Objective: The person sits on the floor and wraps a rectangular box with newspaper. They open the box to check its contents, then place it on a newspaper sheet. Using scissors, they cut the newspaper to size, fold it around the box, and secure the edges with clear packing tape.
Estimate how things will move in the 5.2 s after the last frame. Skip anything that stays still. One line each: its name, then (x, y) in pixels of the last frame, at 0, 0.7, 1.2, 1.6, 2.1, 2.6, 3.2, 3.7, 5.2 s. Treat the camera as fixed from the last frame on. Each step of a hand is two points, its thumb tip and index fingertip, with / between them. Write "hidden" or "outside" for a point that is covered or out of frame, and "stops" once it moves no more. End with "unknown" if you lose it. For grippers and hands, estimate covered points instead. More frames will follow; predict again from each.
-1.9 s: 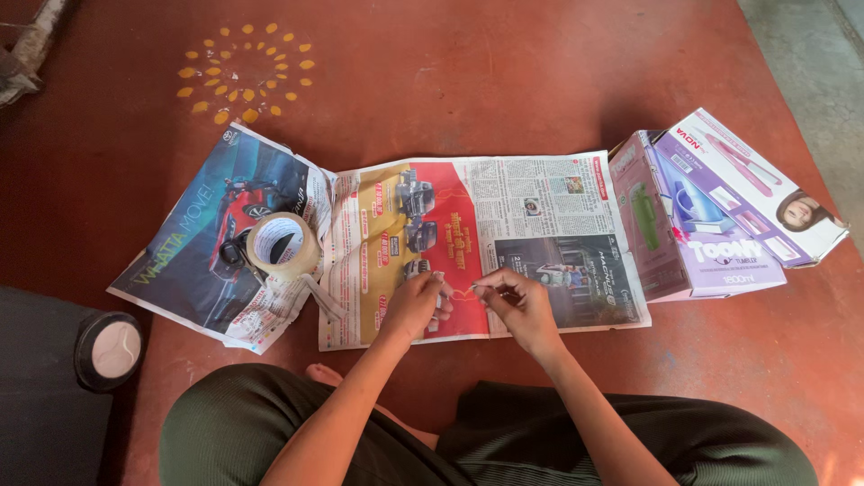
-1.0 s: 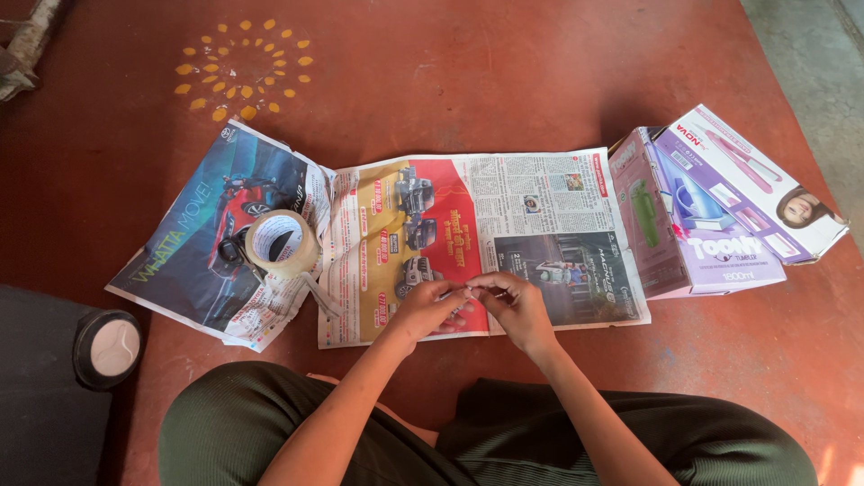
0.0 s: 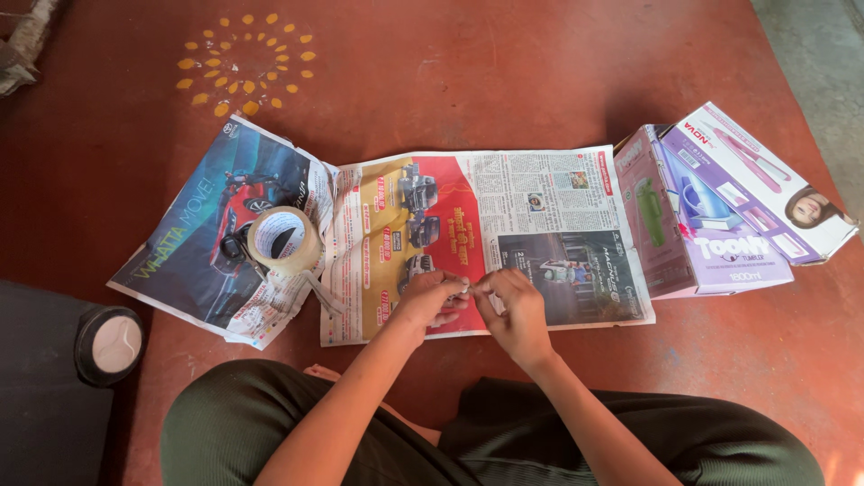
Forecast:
pink and purple Toony tumbler box: (687, 220) (687, 220) (687, 220) (687, 220) (687, 220) (687, 220) (687, 220) (687, 220) (707, 184)
white Nova hair straightener box: (761, 182) (761, 182) (761, 182) (761, 182) (761, 182) (723, 171) (738, 165) (832, 261) (783, 342)
crumpled scrap of taped paper: (466, 289) (465, 272) (474, 284) (487, 293) (510, 348) stops
small scrap of taped paper: hidden (505, 262) (497, 281) (499, 288) (507, 318) stops
left hand: (464, 283)/(463, 288) (453, 274)/(465, 263) (467, 290)/(471, 276) (480, 285)/(489, 285) (487, 280)/(485, 270) (446, 256)/(439, 243) (427, 245)/(411, 220) (426, 250)/(413, 224) (531, 263)/(523, 233)
right hand: (480, 293)/(482, 289) (517, 268)/(527, 273) (512, 286)/(498, 269) (503, 281)/(491, 277) (660, 229)/(657, 211) (716, 226)/(805, 172) (757, 227)/(810, 209) (803, 316)/(840, 336) (685, 251)/(779, 209)

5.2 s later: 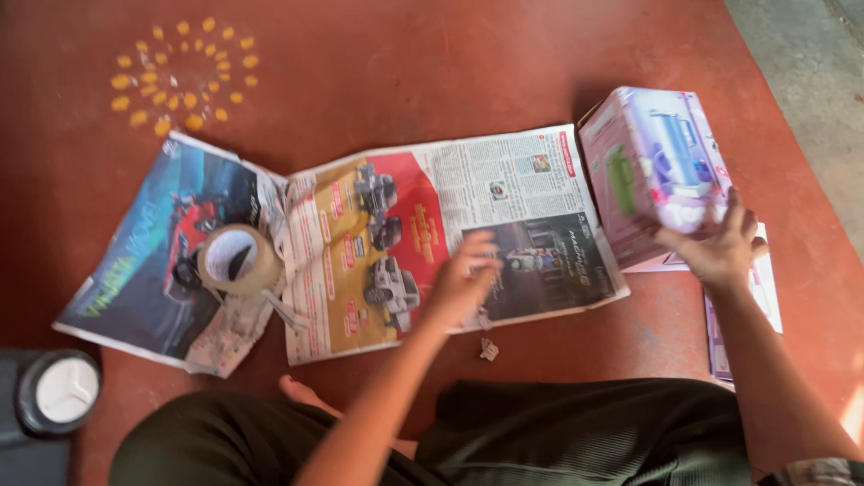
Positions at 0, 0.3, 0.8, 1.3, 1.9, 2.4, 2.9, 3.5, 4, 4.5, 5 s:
pink and purple Toony tumbler box: (657, 175) (724, 128) (580, 122) (447, 331) (463, 252) (434, 259) (449, 245) (407, 254) (365, 272) (363, 285) (339, 319)
pink lidded tumbler: hidden hidden hidden hidden hidden hidden hidden hidden hidden (380, 288) (389, 313)
left hand: (499, 263)/(490, 233) (553, 277)/(546, 251) (454, 241)/(448, 202) (315, 251)/(337, 220) (310, 242)/(344, 221) (217, 286)/(316, 216) (283, 300)/(345, 216) (246, 308)/(326, 233) (376, 264)/(330, 189) (297, 309)/(264, 217) (285, 343)/(265, 244)
right hand: (654, 240)/(743, 191) (747, 203)/(729, 193) (642, 229)/(618, 201) (558, 261)/(517, 275) (594, 226)/(551, 222) (555, 233)/(488, 263) (523, 248)/(471, 273) (458, 264)/(480, 199) (392, 307)/(440, 201) (485, 292)/(511, 227) (421, 340)/(427, 280)

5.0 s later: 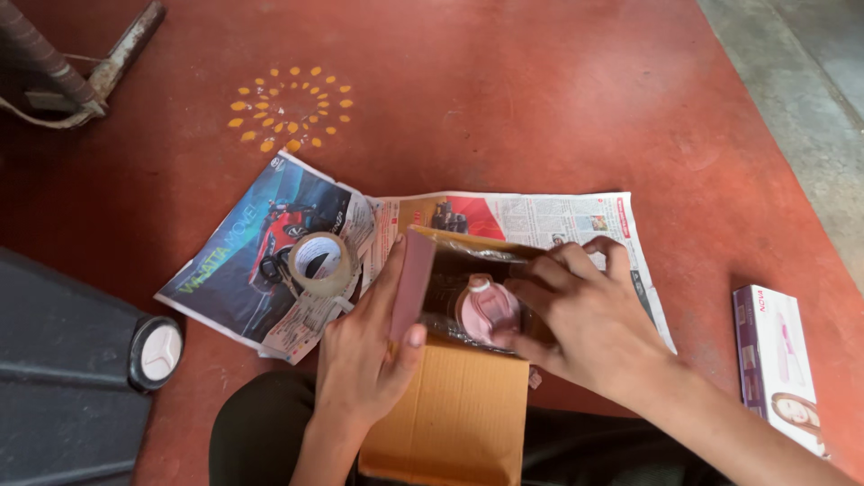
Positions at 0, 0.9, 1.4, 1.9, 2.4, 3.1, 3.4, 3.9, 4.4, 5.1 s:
pink and purple Toony tumbler box: (466, 304) (451, 306) (454, 305) (455, 303) (458, 308) (466, 295) (460, 291) (465, 295) (464, 294) (462, 285)
pink lidded tumbler: (487, 311) (447, 290) (454, 296) (471, 310) (510, 280) (441, 306) (436, 291) (455, 296) stops
left hand: (420, 319)/(396, 240) (417, 327)/(388, 251) (428, 328)/(381, 249) (435, 330)/(382, 248) (399, 324)/(387, 254) (388, 322)/(387, 264) (363, 312)/(382, 264) (448, 326)/(413, 258) (457, 332)/(424, 256) (374, 294)/(414, 249)
right hand: (509, 339)/(515, 288) (461, 320)/(520, 290) (492, 300)/(447, 250) (500, 343)/(453, 281) (578, 338)/(563, 245) (482, 307)/(436, 277) (465, 288)/(436, 259) (545, 260)/(549, 209) (476, 307)/(493, 237) (541, 360)/(510, 309)

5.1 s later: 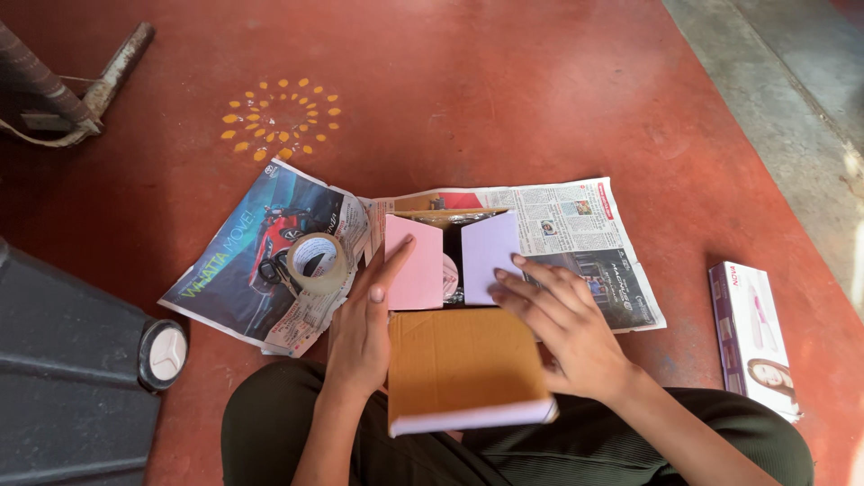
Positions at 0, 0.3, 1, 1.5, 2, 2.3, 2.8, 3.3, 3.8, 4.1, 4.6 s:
pink and purple Toony tumbler box: (455, 273) (467, 259) (458, 258) (458, 262) (456, 266) (456, 267) (456, 268) (472, 269) (488, 262) (500, 257) (480, 288)
left hand: (373, 282)/(407, 241) (386, 285)/(397, 252) (414, 291)/(388, 248) (416, 298)/(389, 250) (410, 285)/(376, 234) (454, 211)/(437, 196) (464, 214)/(442, 207) (440, 320)/(401, 222) (465, 323)/(425, 214) (471, 316)/(421, 219) (442, 265)/(434, 260)
right hand: (533, 340)/(501, 293) (538, 269)/(543, 239) (445, 262)/(496, 173) (438, 268)/(493, 207) (434, 267)/(484, 208) (452, 272)/(481, 209) (457, 270)/(477, 204) (547, 227)/(505, 199) (550, 243)/(527, 204) (589, 251)/(567, 200) (530, 316)/(534, 271)

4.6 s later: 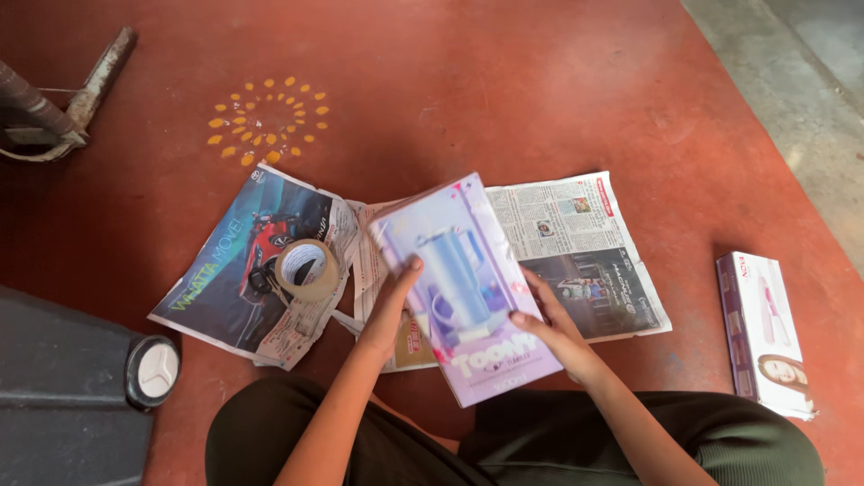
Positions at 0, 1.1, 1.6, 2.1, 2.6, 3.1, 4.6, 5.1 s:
pink and purple Toony tumbler box: (463, 288) (516, 264) (513, 259) (503, 264) (499, 274) (492, 273) (690, 269) (679, 285)
newspaper sheet with red and yellow ad: (533, 257) (523, 262) (519, 258) (519, 254) (511, 255) (506, 260) (519, 239) (512, 281)
left hand: (420, 266)/(418, 259) (382, 303)/(366, 303) (387, 300)/(373, 301) (409, 297)/(393, 264) (423, 307)/(418, 273) (401, 288)/(403, 277) (360, 275)/(355, 275) (441, 306)/(415, 304)
right hand: (513, 317)/(519, 268) (555, 270)/(538, 275) (554, 262)/(535, 281) (546, 265)/(531, 281) (538, 272)/(534, 283) (541, 270)/(537, 275) (752, 279)/(759, 270) (468, 247)/(483, 250)

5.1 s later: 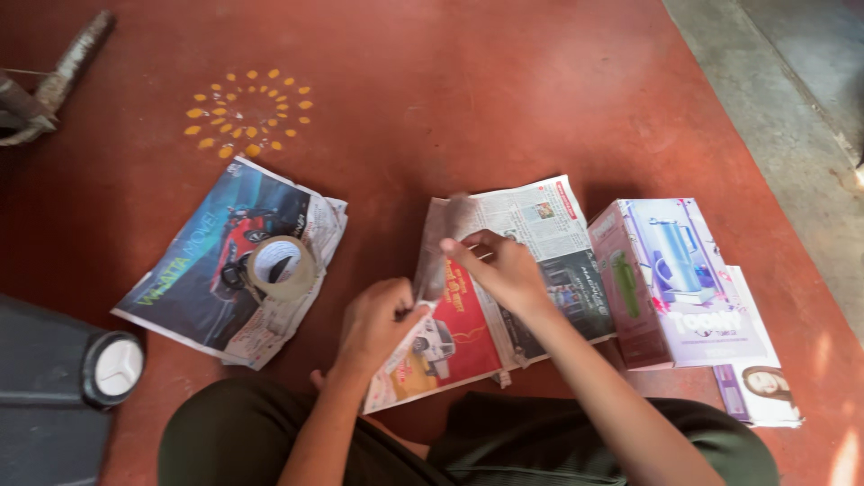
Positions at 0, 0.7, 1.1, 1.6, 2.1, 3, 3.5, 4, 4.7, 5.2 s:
newspaper sheet with red and yellow ad: (486, 294) (486, 304) (454, 275) (356, 246) (379, 248) (439, 229) (452, 233) (461, 244) (452, 248) (448, 247)
left hand: (427, 311)/(401, 308) (412, 279)/(416, 299) (339, 239)/(349, 203) (243, 258)/(272, 237) (213, 273)/(237, 254) (209, 291)/(185, 272) (368, 286)/(369, 246) (445, 352)/(455, 319) (447, 350)/(458, 323) (454, 360)/(450, 335)
right hand: (456, 251)/(471, 254) (442, 222)/(433, 242) (342, 197)/(353, 233) (255, 225)/(268, 246) (513, 194)/(492, 192) (632, 280)/(620, 280) (619, 276)/(611, 276) (627, 281)/(625, 281) (492, 381)/(463, 337) (485, 349)/(475, 333)

